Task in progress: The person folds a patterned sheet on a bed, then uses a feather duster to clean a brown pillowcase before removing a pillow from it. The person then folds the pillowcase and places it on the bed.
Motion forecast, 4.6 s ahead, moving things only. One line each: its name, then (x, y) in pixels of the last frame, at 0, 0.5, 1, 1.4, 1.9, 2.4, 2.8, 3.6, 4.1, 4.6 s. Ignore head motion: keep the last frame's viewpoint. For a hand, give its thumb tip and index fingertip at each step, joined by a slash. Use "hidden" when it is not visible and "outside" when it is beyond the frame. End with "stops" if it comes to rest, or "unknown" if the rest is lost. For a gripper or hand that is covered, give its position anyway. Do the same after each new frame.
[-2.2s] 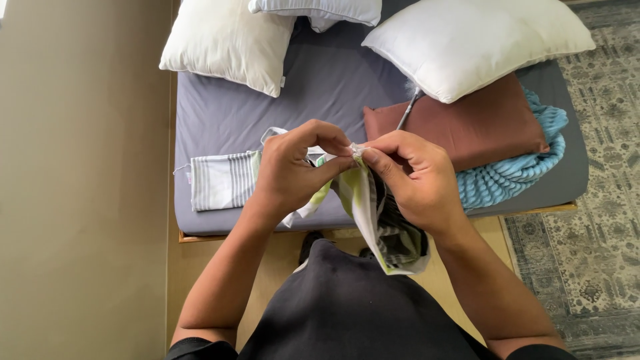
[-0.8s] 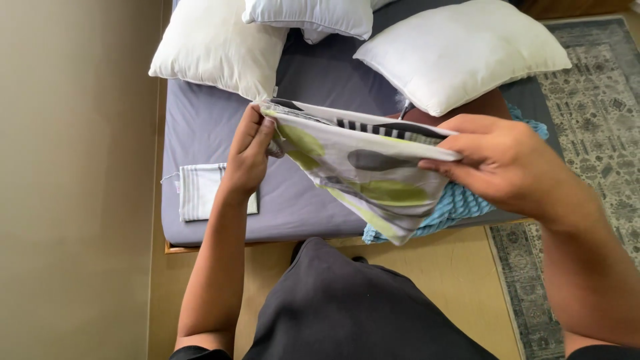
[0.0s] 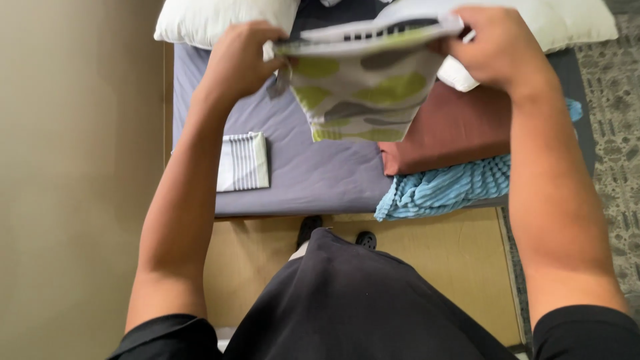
white sheet with green and gray pattern: (362, 80) (336, 112) (324, 151) (323, 145) (325, 163) (322, 162) (317, 164) (316, 158) (319, 161) (323, 176)
left hand: (288, 65)/(287, 45) (299, 178)/(301, 167) (298, 200)/(298, 194) (299, 150)/(300, 155) (306, 196)/(309, 200) (298, 177)/(302, 177) (289, 183)/(290, 185) (310, 181)/(298, 172) (312, 187)/(302, 174) (307, 193)/(294, 198)
right hand: (437, 41)/(443, 24) (393, 174)/(387, 162) (367, 197)/(365, 185) (349, 144)/(355, 143) (358, 184)/(355, 183) (353, 172)/(352, 172) (349, 169)/(354, 168) (347, 172)/(354, 169) (339, 188)/(342, 173) (347, 188)/(359, 186)

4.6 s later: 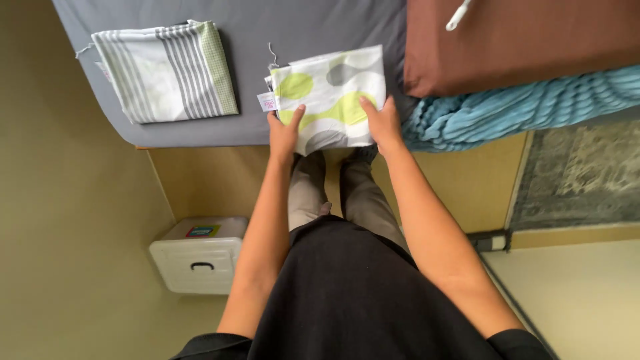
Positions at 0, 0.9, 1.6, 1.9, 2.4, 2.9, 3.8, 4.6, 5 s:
white sheet with green and gray pattern: (328, 100) (185, 86) (173, 48) (112, 28) stops
brown pillow in pillowcase: (520, 42) (520, 42) (520, 42) (520, 42) (520, 42) (520, 42) outside (559, 139) (371, 133)
left hand: (300, 107)/(281, 107) (139, 106)/(141, 94) (192, 92)/(178, 66) (153, 101)/(129, 76) (364, 180)/(367, 145) (447, 222)/(453, 191) (393, 201)/(381, 174) (460, 142)/(431, 97) (306, 188)/(283, 156)
right hand: (362, 100)/(379, 91) (247, 82)/(244, 64) (212, 74)/(206, 39) (354, 124)/(365, 97) (390, 223)/(395, 212) (505, 219)/(501, 204) (543, 22)/(512, 30) (520, 151)/(493, 137) (399, 169)/(398, 165)

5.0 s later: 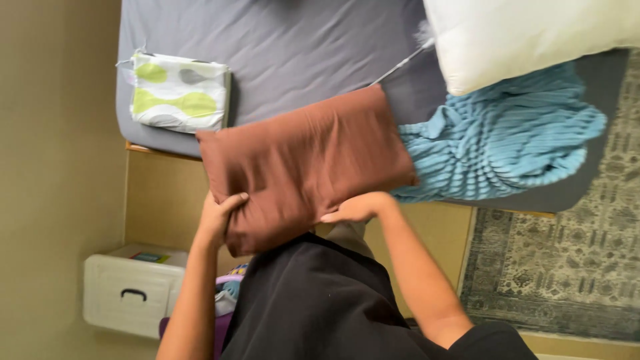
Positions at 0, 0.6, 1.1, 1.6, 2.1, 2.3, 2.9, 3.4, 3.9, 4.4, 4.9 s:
brown pillow in pillowcase: (305, 168) (263, 167) (234, 135) (289, 74) (311, 64) (325, 43) (330, 45) (309, 59) (313, 63) (312, 61) (304, 92)
gray feather duster: (418, 52) (386, 35) (349, 46) (389, 94) (304, 166) (300, 150) (318, 160) (359, 128) (393, 108) (379, 113) (384, 116)
left hand: (247, 196)/(238, 174) (197, 215)/(199, 199) (180, 165)/(193, 123) (253, 91)/(261, 82) (233, 126)/(258, 114) (250, 126)/(260, 123) (295, 133)/(292, 136) (298, 134)/(283, 142) (291, 144)/(296, 153) (299, 131)/(300, 142) (273, 165)/(274, 178)
right hand: (328, 209)/(332, 212) (355, 58)/(360, 53) (390, 129)/(393, 111) (403, 169)/(402, 169) (385, 200)/(393, 205) (376, 205)/(377, 212) (366, 221)/(368, 207) (386, 189)/(386, 186) (397, 161)/(398, 167) (390, 174)/(389, 176) (393, 171)/(394, 177)

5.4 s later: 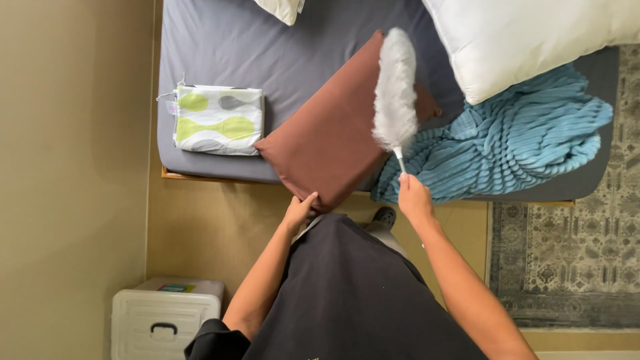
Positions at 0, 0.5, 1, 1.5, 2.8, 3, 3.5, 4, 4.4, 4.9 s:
brown pillow in pillowcase: (335, 125) (346, 115) (343, 118) (331, 121) (357, 124) (388, 109) (401, 123) (450, 134) (398, 161) (399, 156)
gray feather duster: (396, 120) (322, 182) (324, 180) (322, 181) (439, 119) (351, 177) (348, 191) (392, 158) (485, 165) (472, 166)
left hand: (315, 196)/(313, 198) (303, 190)/(310, 195) (302, 196)/(298, 202) (292, 194)/(285, 201) (314, 176)/(296, 150) (319, 167)/(308, 150) (348, 187)/(321, 158) (357, 169)/(356, 148) (315, 177)/(307, 179) (337, 184)/(337, 180)
right hand: (405, 175)/(402, 181) (370, 224)/(371, 224) (378, 228)/(371, 212) (373, 229)/(363, 211) (436, 176)/(435, 182) (431, 203)/(426, 198) (426, 218)/(418, 215) (469, 207)/(460, 203) (493, 217)/(484, 217) (469, 217)/(462, 216)

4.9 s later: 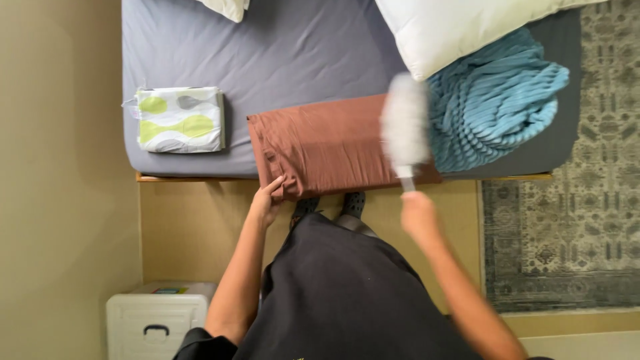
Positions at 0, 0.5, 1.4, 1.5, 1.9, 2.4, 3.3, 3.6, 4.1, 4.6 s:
brown pillow in pillowcase: (340, 146) (335, 151) (340, 153) (344, 155) (336, 150) (327, 138) (269, 133) (264, 161) (290, 169) (291, 144)
gray feather duster: (406, 148) (393, 145) (438, 140) (403, 143) (434, 139) (392, 117) (315, 124) (412, 125) (401, 110) (403, 71)
left hand: (277, 179)/(282, 176) (273, 188)/(274, 183) (286, 198)/(284, 194) (283, 189)/(286, 186) (284, 162)/(287, 165) (271, 161)/(262, 137) (218, 177)/(218, 151) (190, 198)/(194, 162) (227, 191)/(219, 168) (222, 156)/(211, 137)
right hand: (406, 200)/(402, 200) (389, 196)/(384, 197) (425, 193)/(417, 194) (404, 197)/(397, 196) (434, 190)/(432, 196) (414, 184)/(411, 187) (393, 199)/(388, 203) (418, 168)/(413, 180) (375, 133)/(364, 145) (368, 121)/(372, 130)

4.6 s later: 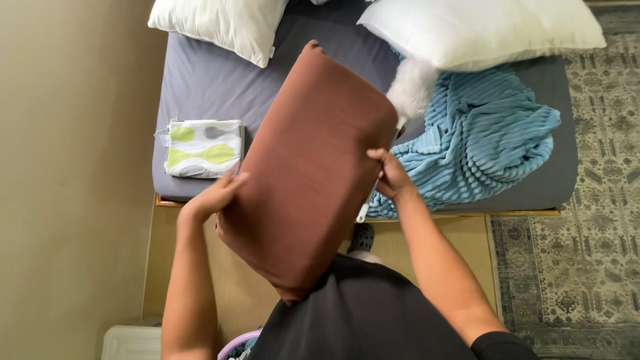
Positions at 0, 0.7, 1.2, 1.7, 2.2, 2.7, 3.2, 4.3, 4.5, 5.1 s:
brown pillow in pillowcase: (305, 170) (316, 110) (327, 96) (316, 95) (316, 104) (329, 116) (319, 98) (276, 162) (283, 162) (281, 170)
gray feather duster: (405, 108) (454, 72) (441, 94) (390, 96) (354, 104) (365, 141) (387, 160) (316, 165) (373, 127) (393, 142)
left hand: (244, 178)/(235, 163) (292, 114)/(280, 86) (309, 112)/(299, 89) (297, 99)/(260, 75) (317, 132)/(293, 97) (319, 128)/(349, 105) (306, 78)/(289, 49) (230, 190)/(231, 184) (238, 211)/(235, 200) (186, 211)/(181, 182)
right hand: (375, 151)/(378, 159) (421, 142)/(420, 145) (434, 165)/(424, 176) (391, 175)/(384, 186) (365, 179)/(360, 195) (377, 198)/(373, 211) (387, 201)/(380, 219) (356, 196)/(361, 204) (385, 163)/(388, 175) (411, 97)/(396, 99)

